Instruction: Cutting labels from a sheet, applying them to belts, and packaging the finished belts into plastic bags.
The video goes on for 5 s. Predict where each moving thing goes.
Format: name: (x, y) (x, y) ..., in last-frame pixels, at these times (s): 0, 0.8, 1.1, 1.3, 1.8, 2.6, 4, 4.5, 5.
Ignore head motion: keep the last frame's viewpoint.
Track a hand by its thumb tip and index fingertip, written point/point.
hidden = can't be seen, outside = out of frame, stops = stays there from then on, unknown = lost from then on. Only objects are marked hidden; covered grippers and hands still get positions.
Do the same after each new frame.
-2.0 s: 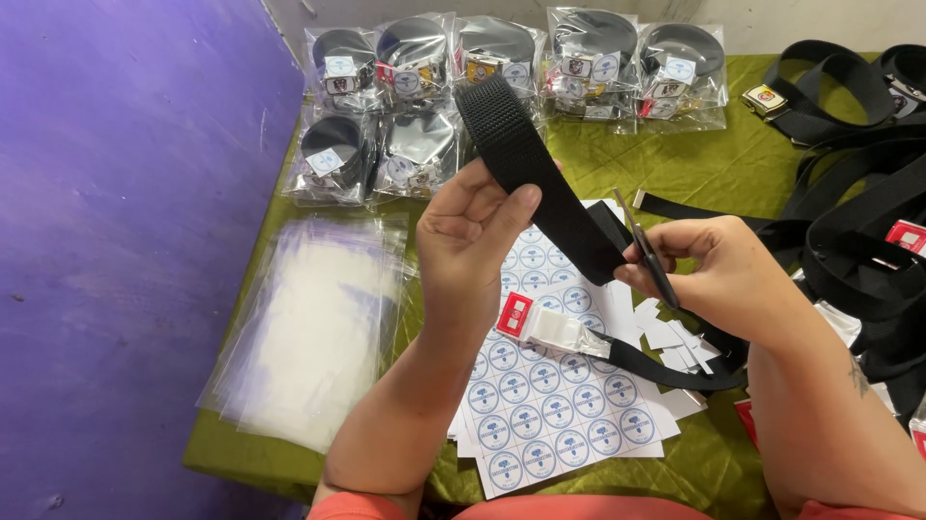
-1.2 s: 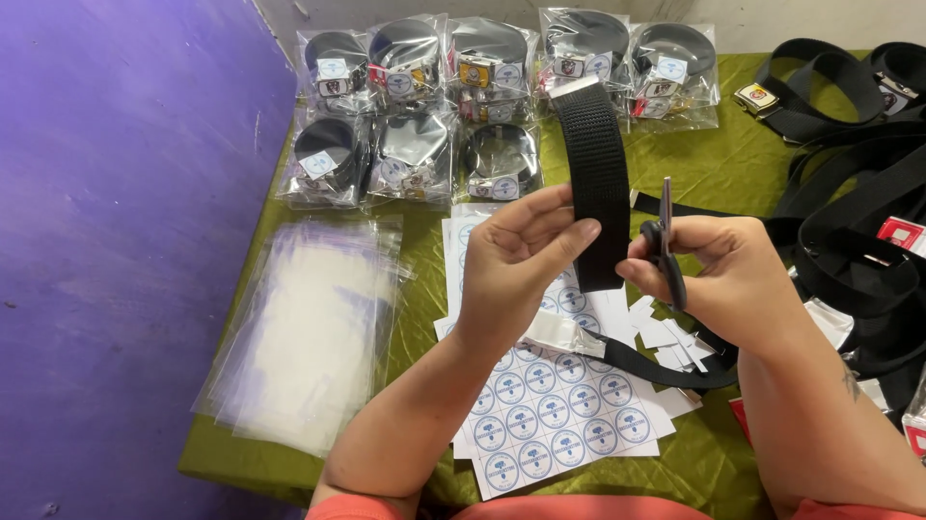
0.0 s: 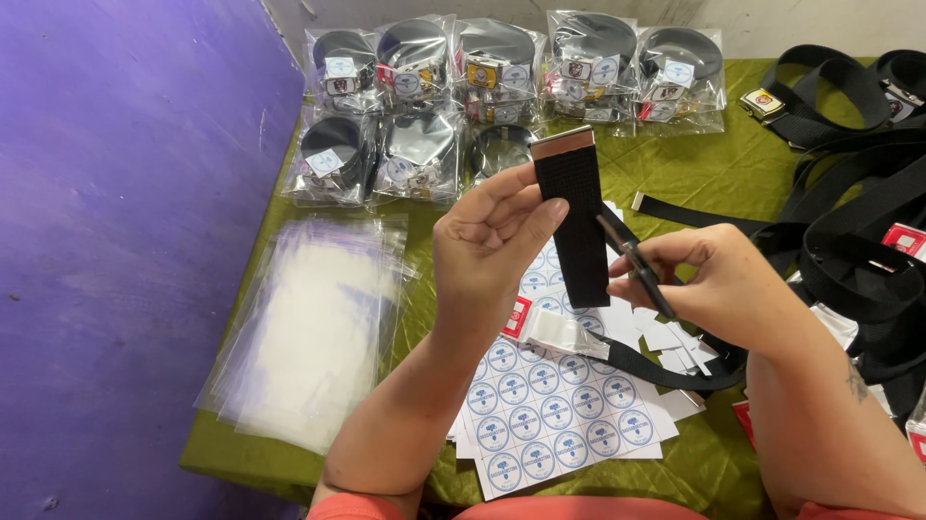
black belt with red-tagged buckle: (583, 260) (555, 255) (552, 262) (568, 268) (616, 243) (615, 217) (649, 211) (656, 230) (585, 154)
black-handled scissors: (634, 260) (679, 245) (689, 265) stops
left hand: (559, 216)/(548, 167) (508, 196)/(486, 147) (521, 204)/(502, 153) (577, 234)/(577, 196) (605, 282)/(612, 209) (596, 243)/(597, 212) (592, 230)/(590, 225) (589, 351)/(599, 317) (405, 269)/(414, 231)
right hand: (616, 295)/(618, 279) (686, 267)/(721, 270) (665, 237)/(683, 227) (633, 236)/(656, 189) (679, 190)/(685, 196) (608, 234)/(595, 210) (690, 170)/(685, 163) unknown

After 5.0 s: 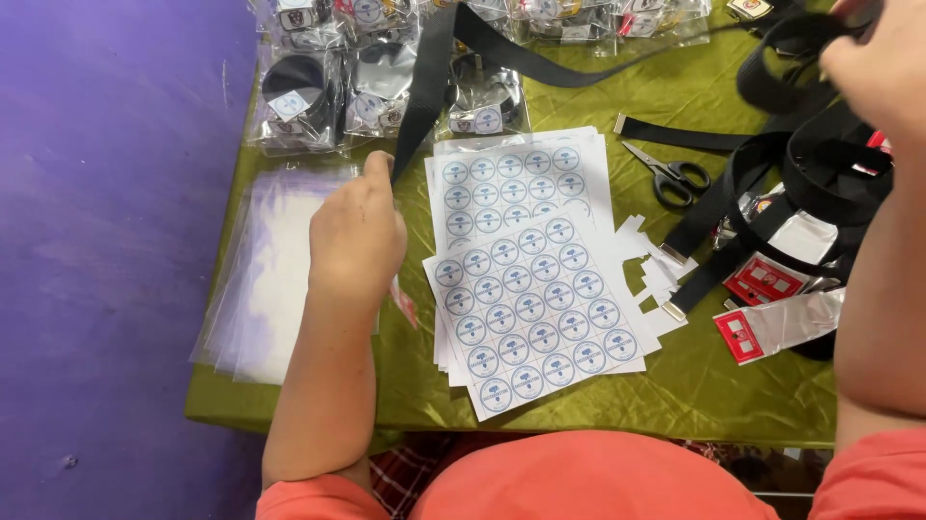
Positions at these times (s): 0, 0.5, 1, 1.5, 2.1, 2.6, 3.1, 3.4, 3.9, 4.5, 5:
black belt with red-tagged buckle: (557, 72) (558, 110) (550, 101) (573, 76) (461, 149) (477, 191) (533, 192) (529, 179) (524, 144) (501, 144) (503, 143)
left hand: (378, 208)/(384, 169) (453, 194)/(440, 178) (490, 179)/(466, 157) (435, 154)/(461, 163) (149, 173)/(154, 173) (265, 175)/(277, 173) (426, 205)/(414, 186) (425, 232)/(366, 187) (427, 252)/(451, 225) (489, 256)/(489, 249) (503, 263)/(504, 241)
right hand: (821, 72)/(814, 43) (718, 178)/(722, 149) (668, 218)/(665, 194) (694, 207)/(693, 183) (767, 178)/(782, 153) (765, 178)/(773, 166) (712, 221)/(714, 213) (686, 226)/(673, 223) (665, 242)/(658, 235) (551, 199)/(548, 165) (560, 192)/(561, 187)

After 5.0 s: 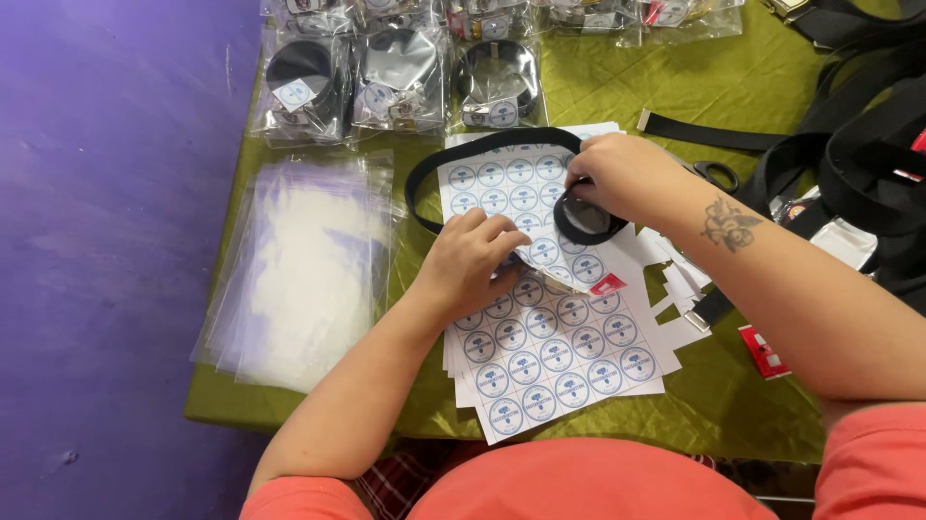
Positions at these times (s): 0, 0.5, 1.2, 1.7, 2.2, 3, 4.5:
black belt with red-tagged buckle: (521, 139) (533, 166) (541, 176) (539, 189) (551, 179) (537, 197) (568, 242)
left hand: (518, 266)/(520, 243) (523, 253)/(517, 237) (515, 244)/(501, 232) (517, 242)/(511, 234) (542, 256)/(535, 262) (534, 238)/(540, 191) (555, 273)/(557, 264)
right hand: (580, 191)/(581, 185) (590, 178)/(588, 176) (566, 207)/(574, 200) (557, 235)/(560, 216) (569, 224)/(572, 208) (558, 243)/(554, 215) (584, 204)/(572, 188)

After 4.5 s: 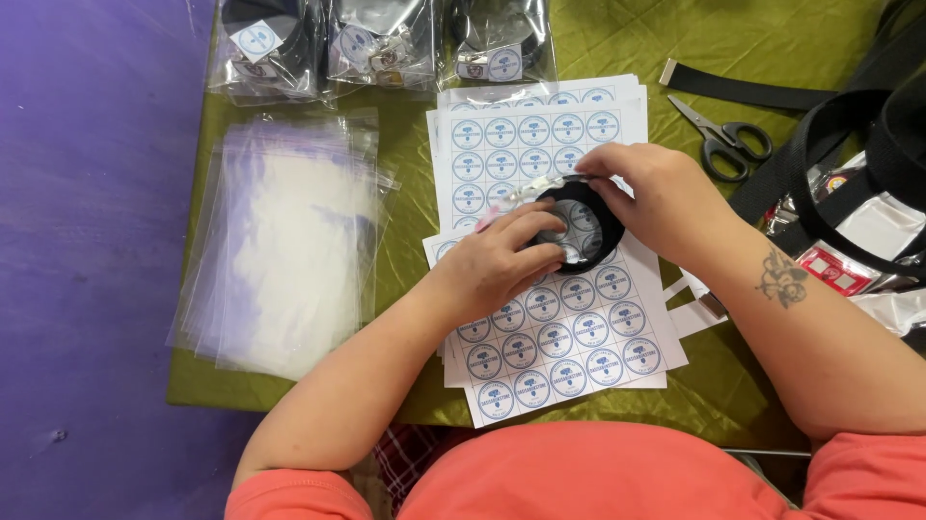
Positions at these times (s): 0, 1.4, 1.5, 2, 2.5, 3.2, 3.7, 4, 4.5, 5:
black belt with red-tagged buckle: (576, 224) (568, 165) (568, 164) (561, 148) (547, 153) (545, 190) (559, 187) (569, 189) (598, 187) (603, 187)
left hand: (559, 259)/(562, 249) (531, 237)/(536, 223) (535, 243)/(543, 219) (502, 204)/(504, 161) (505, 199)/(481, 172) (522, 226)/(537, 213) (504, 202)/(511, 194) (491, 199)/(498, 185) (310, 208)/(268, 182) (327, 217)/(318, 179)
right hand: (595, 179)/(582, 161) (575, 208)/(574, 192) (553, 220)/(565, 192) (593, 178)/(590, 168) (601, 167)/(588, 164) (584, 223)/(577, 186) (574, 242)/(572, 213) (575, 241)/(576, 222) (595, 234)/(593, 215) (596, 231)/(596, 214)

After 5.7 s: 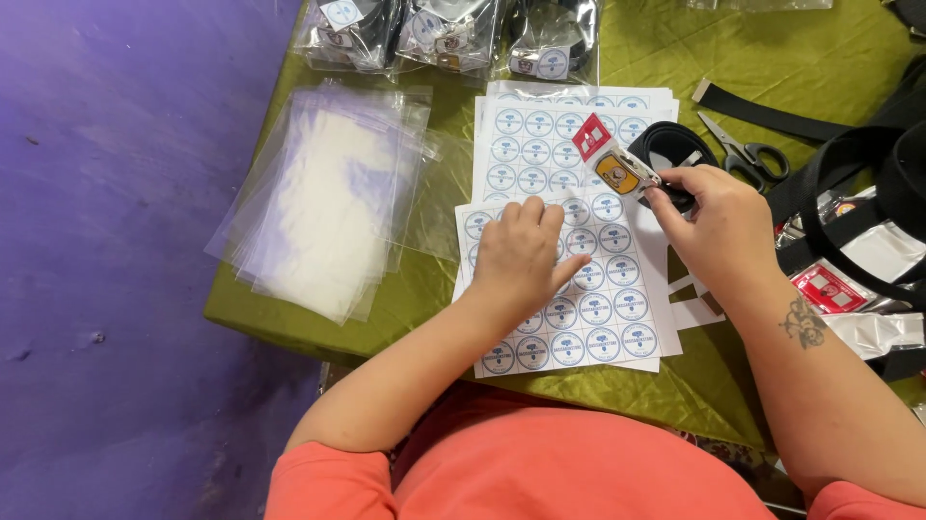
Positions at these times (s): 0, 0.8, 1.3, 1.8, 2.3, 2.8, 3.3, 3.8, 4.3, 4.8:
black belt with red-tagged buckle: (660, 163) (637, 173) (635, 182) (642, 176) (639, 172) (649, 138) (645, 143) (549, 236) (560, 219) (565, 216)
clear plastic bag: (485, 202) (483, 188) (478, 196) (480, 194) (476, 191) (493, 166) (499, 166) (477, 164) (483, 165) (469, 157)
left hand: (581, 253)/(549, 227) (560, 213)/(550, 179) (549, 229)/(550, 218) (515, 233)/(530, 220) (496, 239)/(503, 228) (517, 220)/(523, 209) (523, 240)/(520, 213) (520, 224)/(510, 184) (503, 227)/(516, 177) (529, 224)/(543, 194)
right hand: (652, 191)/(658, 179) (630, 216)/(633, 197) (595, 226)/(605, 180) (610, 216)/(603, 212) (629, 235)/(600, 208) (637, 208)/(610, 185) (638, 223)/(612, 198) (571, 305)/(533, 298) (575, 280)/(546, 268) (577, 274)/(550, 260)

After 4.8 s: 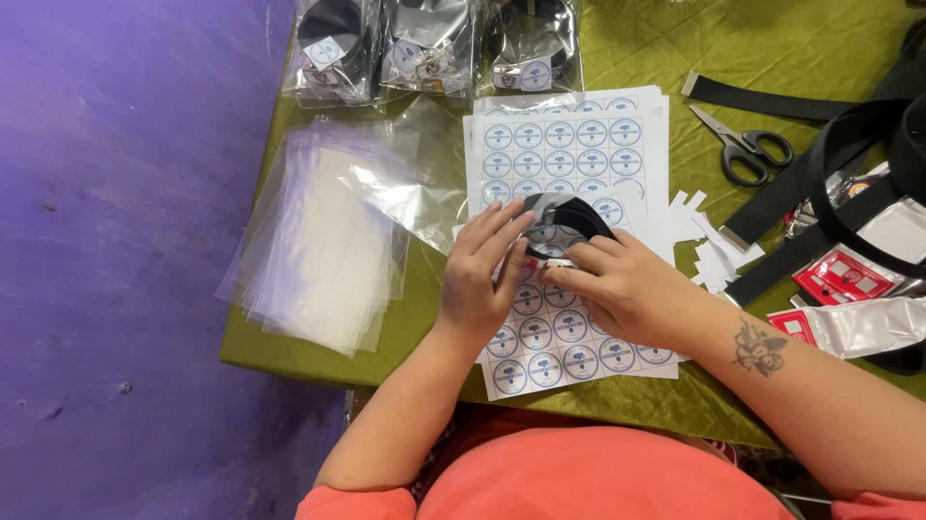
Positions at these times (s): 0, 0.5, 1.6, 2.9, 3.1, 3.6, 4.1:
black belt with red-tagged buckle: (560, 231) (565, 225) (588, 191) (586, 192) (584, 192) (589, 189) (579, 197)
clear plastic bag: (451, 188) (465, 180) (475, 119) (528, 154) (526, 154) (540, 153) (534, 131)
left hand: (524, 243)/(534, 212) (539, 246)/(546, 220) (498, 178)/(531, 147) (549, 204)/(580, 194) (542, 195)/(582, 183) (530, 197)/(586, 193) (548, 209)/(567, 190)
right hand: (580, 287)/(551, 276) (580, 279)/(556, 246) (595, 249)/(572, 204) (584, 260)/(587, 231) (581, 255)/(557, 229) (591, 246)/(573, 208) (585, 266)/(558, 251)

